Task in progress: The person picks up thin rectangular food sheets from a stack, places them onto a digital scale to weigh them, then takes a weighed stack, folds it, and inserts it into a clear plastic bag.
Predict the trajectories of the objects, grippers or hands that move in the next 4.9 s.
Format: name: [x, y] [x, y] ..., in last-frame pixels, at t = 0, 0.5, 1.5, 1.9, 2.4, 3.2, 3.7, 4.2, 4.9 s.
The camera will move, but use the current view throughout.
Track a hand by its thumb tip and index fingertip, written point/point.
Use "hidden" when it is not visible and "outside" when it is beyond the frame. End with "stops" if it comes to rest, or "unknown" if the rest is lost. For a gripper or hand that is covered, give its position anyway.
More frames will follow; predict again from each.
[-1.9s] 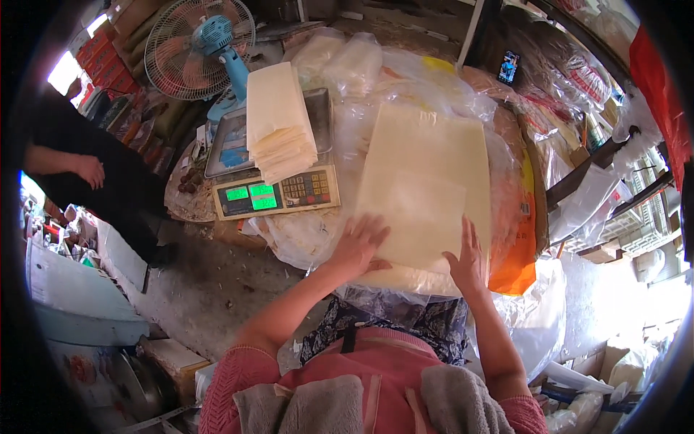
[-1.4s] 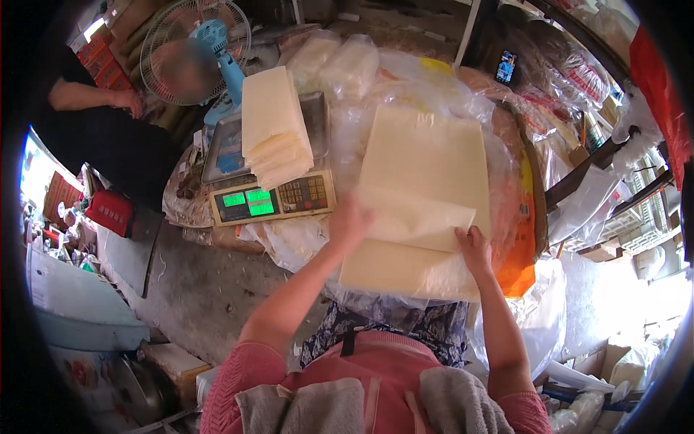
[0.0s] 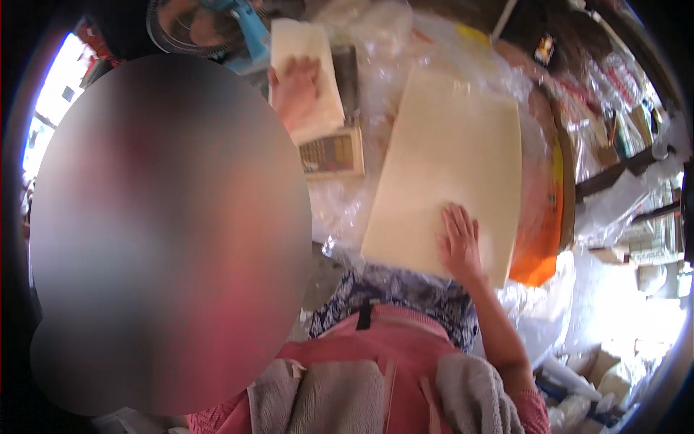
thin pale food sheet: [306, 74] [292, 52] stops
thin pale food sheet: [450, 174] [450, 174] [466, 180] [489, 155] [476, 188] [461, 163] [454, 170] [450, 186] [452, 184]
left hand: [305, 92]/[317, 62] [339, 150]/[355, 127] [396, 232]/[400, 203] [426, 251]/[433, 220] [395, 209]/[398, 190] [415, 215]/[411, 183] [390, 205]/[400, 177] [379, 182]/[359, 146] [399, 210]/[410, 182]
right hand: [441, 238]/[446, 212] [398, 256]/[397, 250] [476, 213]/[478, 204] [528, 206]/[523, 186] [463, 280]/[455, 261] [497, 201]/[506, 193] [468, 209]/[474, 190] [479, 245]/[472, 227] [462, 243]/[475, 201]

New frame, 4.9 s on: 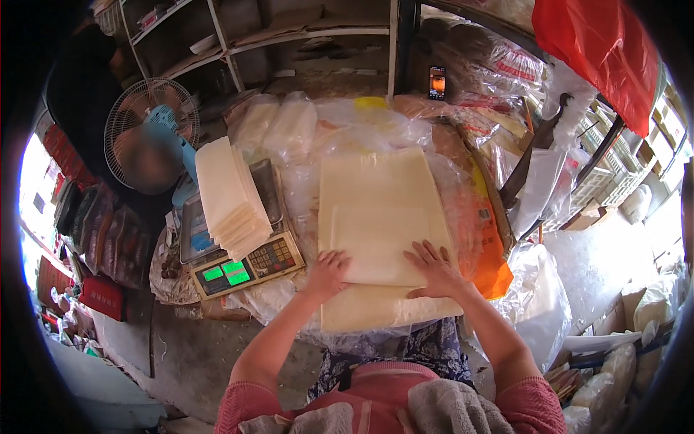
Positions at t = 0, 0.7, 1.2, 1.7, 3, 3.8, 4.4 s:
thin pale food sheet: [382, 246] [387, 252] [386, 242] [249, 186] [226, 174] stops
thin pale food sheet: hidden hidden hidden [376, 242] [376, 242] [381, 197] [444, 107]
left hand: [350, 283]/[350, 258] [369, 251]/[360, 231] [372, 276]/[358, 252] [251, 231]/[215, 202] [300, 287]/[289, 266] [375, 306]/[369, 281] [369, 308]/[364, 282]
right hand: [413, 290]/[410, 251] [410, 255]/[416, 232] [396, 260]/[397, 245] [351, 242]/[341, 234] [363, 317]/[366, 312] [442, 232]/[428, 209] [504, 178]/[506, 159]

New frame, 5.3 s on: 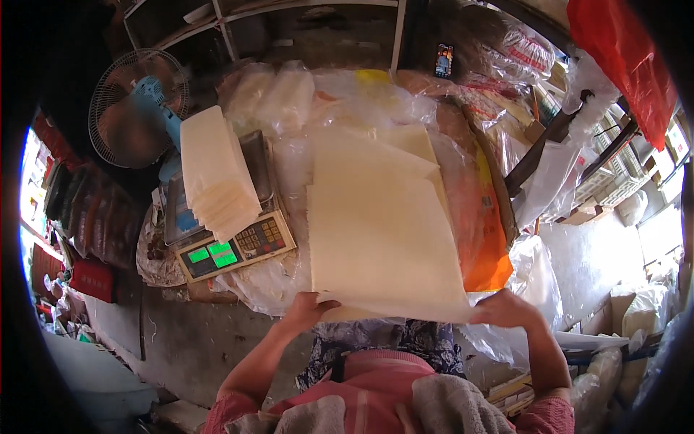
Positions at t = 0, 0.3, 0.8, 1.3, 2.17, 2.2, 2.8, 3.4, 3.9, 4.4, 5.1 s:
thin pale food sheet: [382, 228] [375, 227] [366, 211] [370, 217] [368, 225] [368, 224] [362, 227] [380, 230] [383, 223] [381, 225] [216, 120]
left hand: [328, 302]/[336, 296] [325, 291]/[326, 285] [368, 287]/[355, 255] [366, 288]/[353, 257] [359, 280]/[349, 248] [356, 280]/[349, 248] [312, 258]/[280, 233] [362, 272]/[353, 240] [339, 254]/[333, 232] [363, 231]/[350, 206] [214, 161]/[189, 139]
right hand: [475, 323]/[474, 313] [457, 260]/[455, 251] [430, 214]/[437, 207] [444, 117]/[439, 114] [387, 245]/[385, 223] [387, 245]/[385, 224] [417, 269]/[394, 257] [416, 248]/[430, 224] [426, 251]/[429, 242] [404, 233]/[408, 208] [385, 268]/[388, 243]

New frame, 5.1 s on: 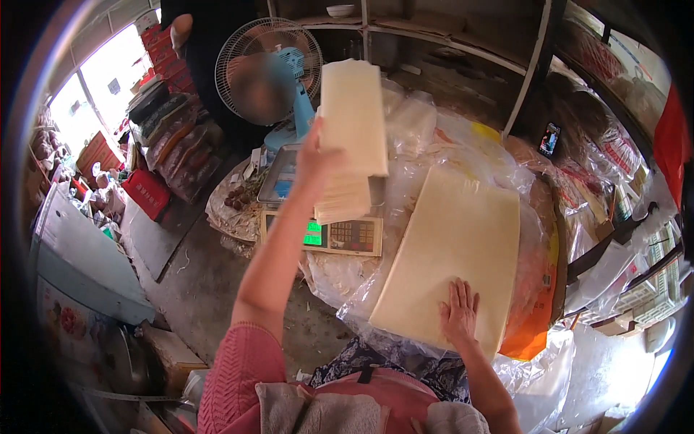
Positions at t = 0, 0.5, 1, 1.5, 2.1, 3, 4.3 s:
thin pale food sheet: [354, 117] [338, 129] [338, 129] [336, 130] hidden hidden hidden
stack of folded food sheets: [345, 193] [345, 193] [345, 193] [342, 162] [450, 225] [498, 228] [488, 247]
left hand: [345, 152]/[324, 122] [302, 145]/[286, 134] [294, 200]/[293, 199] [295, 197]/[312, 198] [361, 289]/[367, 255] [429, 227]/[438, 220] [433, 248]/[431, 238]
right hand: [442, 305]/[454, 284] [444, 305]/[454, 284] [444, 305]/[454, 284] [438, 305]/[451, 285] [479, 258]/[493, 228] [509, 260]/[507, 238] [454, 264]/[461, 244]

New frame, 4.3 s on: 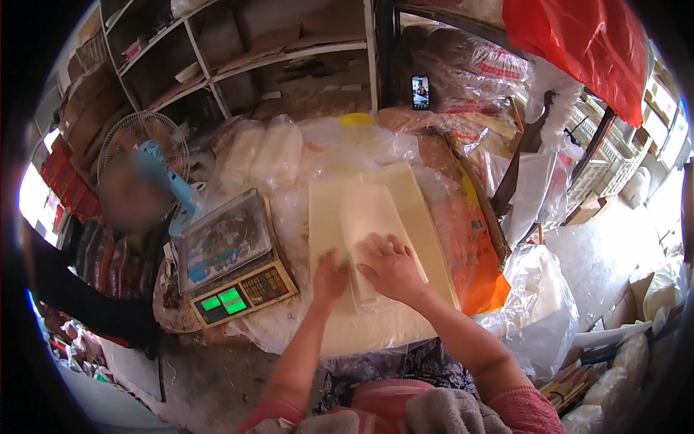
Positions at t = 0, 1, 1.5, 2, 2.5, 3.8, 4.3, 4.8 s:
clear plastic bag: hidden hidden hidden [528, 201] [461, 286] [396, 337] [406, 320] [371, 334]
left hand: [342, 260]/[337, 252] [388, 235]/[371, 210] [384, 234]/[367, 207] [393, 281]/[392, 251] [430, 310]/[430, 300] [337, 326]/[335, 334] [355, 330]/[355, 312] [344, 322]/[326, 289]
right hand: [363, 268]/[361, 246] [378, 283]/[374, 268] [507, 286]/[496, 274] [538, 195]/[541, 199] [437, 329]/[440, 313] [454, 316]/[460, 317] [486, 289]/[486, 275] [411, 365]/[411, 357]

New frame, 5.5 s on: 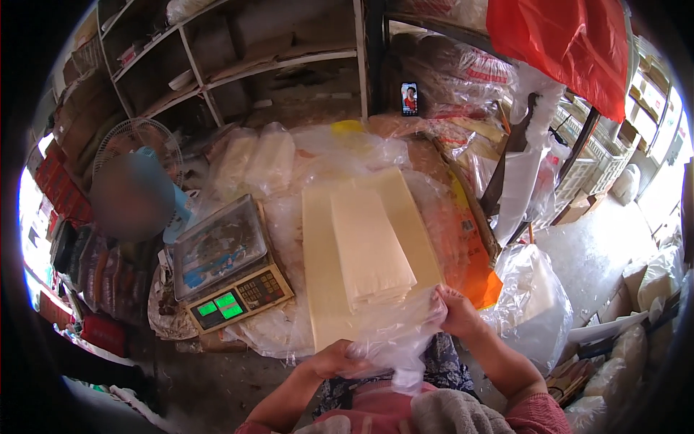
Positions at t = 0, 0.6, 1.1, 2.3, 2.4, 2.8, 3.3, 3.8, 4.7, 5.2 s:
stack of folded food sheets: [370, 245] [370, 245] [369, 245] [415, 283] [384, 253] [367, 233] [375, 227] [371, 218] [354, 223] [363, 227]
clear plastic bag: [396, 334] [380, 285] [384, 297] [414, 283] [386, 255] [369, 238] [375, 231] [367, 221] [355, 230] [364, 231]
left hand: [365, 359]/[367, 360] [324, 293]/[326, 289] [345, 297]/[348, 303] [379, 267]/[374, 261] [355, 257]/[355, 249] [330, 256]/[339, 256] [352, 267]/[353, 267] [346, 197]/[357, 192] [366, 317]/[374, 308] [371, 304]/[369, 299]
right hand: [440, 287]/[434, 294] [430, 264]/[416, 257] [412, 272]/[402, 279] [444, 288]/[427, 271] [438, 260]/[417, 250] [406, 244]/[399, 243] [400, 248]/[394, 251] [393, 256]/[395, 249] [377, 319]/[368, 315] [374, 292]/[369, 284]

